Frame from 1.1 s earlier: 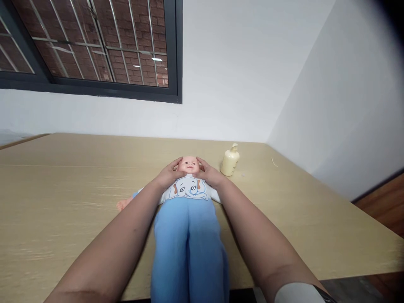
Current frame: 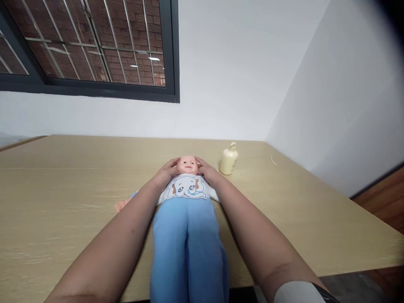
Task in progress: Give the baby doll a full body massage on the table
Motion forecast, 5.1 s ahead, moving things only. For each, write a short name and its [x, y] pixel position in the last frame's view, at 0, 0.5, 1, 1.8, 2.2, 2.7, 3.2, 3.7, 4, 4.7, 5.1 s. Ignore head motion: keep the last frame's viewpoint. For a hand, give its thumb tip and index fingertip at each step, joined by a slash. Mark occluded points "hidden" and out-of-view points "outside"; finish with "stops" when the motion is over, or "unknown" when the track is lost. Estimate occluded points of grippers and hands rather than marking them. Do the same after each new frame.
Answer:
left hand: [183, 171]/[184, 160] [186, 174]/[181, 160] [183, 173]/[183, 161] [187, 173]/[181, 159] [183, 171]/[183, 160] [187, 173]/[182, 159] [183, 172]/[185, 159] [189, 172]/[182, 159] [187, 172]/[183, 159] [177, 163]/[175, 155] [212, 138]/[216, 143]
right hand: [193, 172]/[191, 159] [188, 175]/[195, 157] [192, 173]/[189, 160] [189, 175]/[195, 156] [192, 170]/[191, 158] [189, 175]/[195, 157] [193, 170]/[190, 159] [187, 175]/[190, 159] [191, 176]/[191, 159] [214, 155]/[209, 151] [237, 152]/[233, 138]

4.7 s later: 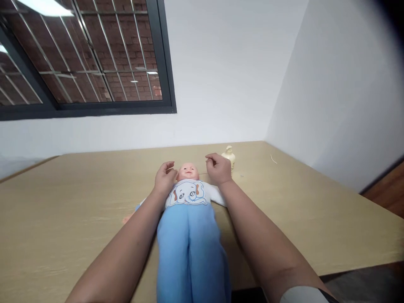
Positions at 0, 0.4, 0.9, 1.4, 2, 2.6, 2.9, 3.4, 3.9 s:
left hand: [176, 171]/[174, 164] [206, 145]/[211, 149] [219, 142]/[224, 148] [188, 151]/[198, 153] [164, 155]/[181, 154] [152, 153]/[170, 151] [164, 154]/[181, 155] [159, 152]/[177, 152] [151, 151]/[170, 150]
right hand: [210, 160]/[206, 156] [233, 155]/[228, 142] [229, 157]/[225, 145] [217, 155]/[219, 140] [157, 194]/[162, 170] [158, 197]/[160, 172] [164, 190]/[167, 166] [155, 199]/[162, 169] [157, 194]/[162, 170]

